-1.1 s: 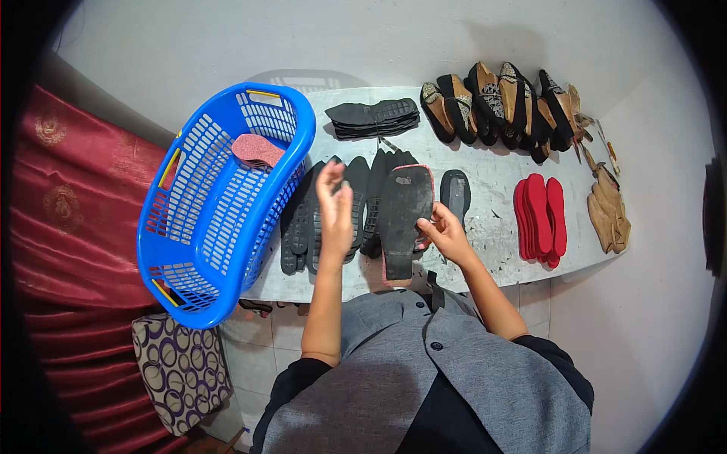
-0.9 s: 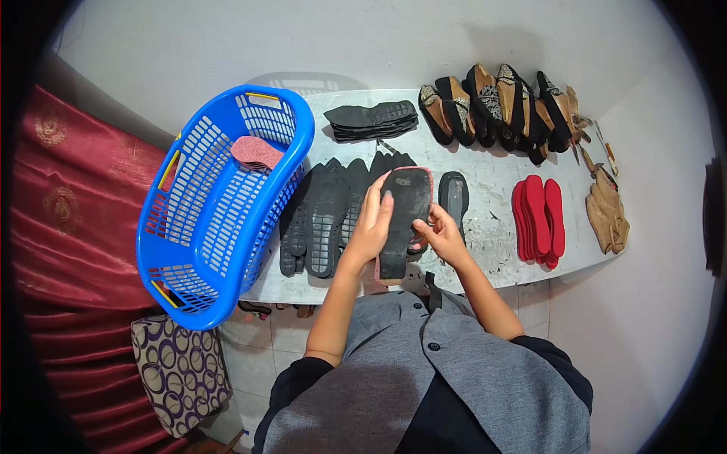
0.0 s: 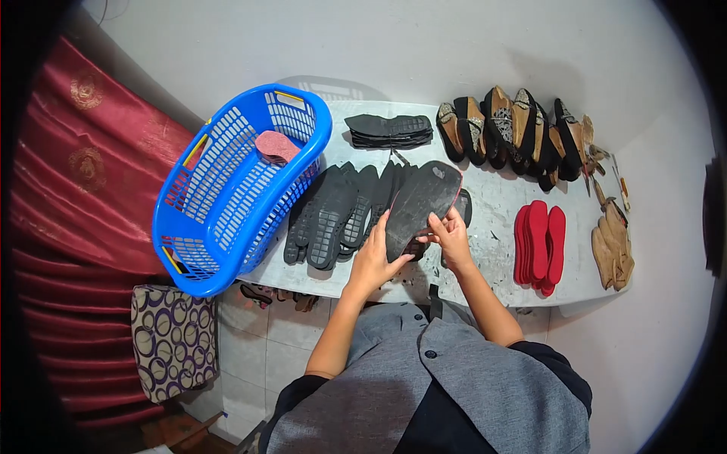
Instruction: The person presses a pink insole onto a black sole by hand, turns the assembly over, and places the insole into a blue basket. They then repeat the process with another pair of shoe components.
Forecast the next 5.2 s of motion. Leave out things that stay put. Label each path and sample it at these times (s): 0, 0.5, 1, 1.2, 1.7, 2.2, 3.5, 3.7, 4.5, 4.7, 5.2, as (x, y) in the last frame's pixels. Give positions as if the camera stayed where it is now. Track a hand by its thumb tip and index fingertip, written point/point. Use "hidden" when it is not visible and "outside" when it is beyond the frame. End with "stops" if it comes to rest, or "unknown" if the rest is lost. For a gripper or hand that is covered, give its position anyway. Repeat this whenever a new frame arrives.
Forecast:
black sole with pink insole: (419, 209) (424, 226) (449, 235) (451, 234) (426, 216) (384, 185) (280, 144) (282, 150) (286, 153) (286, 154) (280, 147)
left hand: (412, 258)/(385, 211) (412, 274)/(392, 231) (437, 286)/(415, 237) (438, 286)/(416, 238) (428, 248)/(434, 215) (372, 208)/(372, 181) (271, 140)/(262, 136) (272, 147)/(264, 143) (276, 149)/(259, 150) (277, 151)/(258, 154) (281, 163)/(299, 134)
right hand: (431, 215)/(430, 205) (450, 212)/(441, 198) (485, 186)/(462, 175) (479, 186)/(463, 177) (456, 174)/(447, 166) (417, 164)/(404, 150) (312, 178)/(291, 153) stops

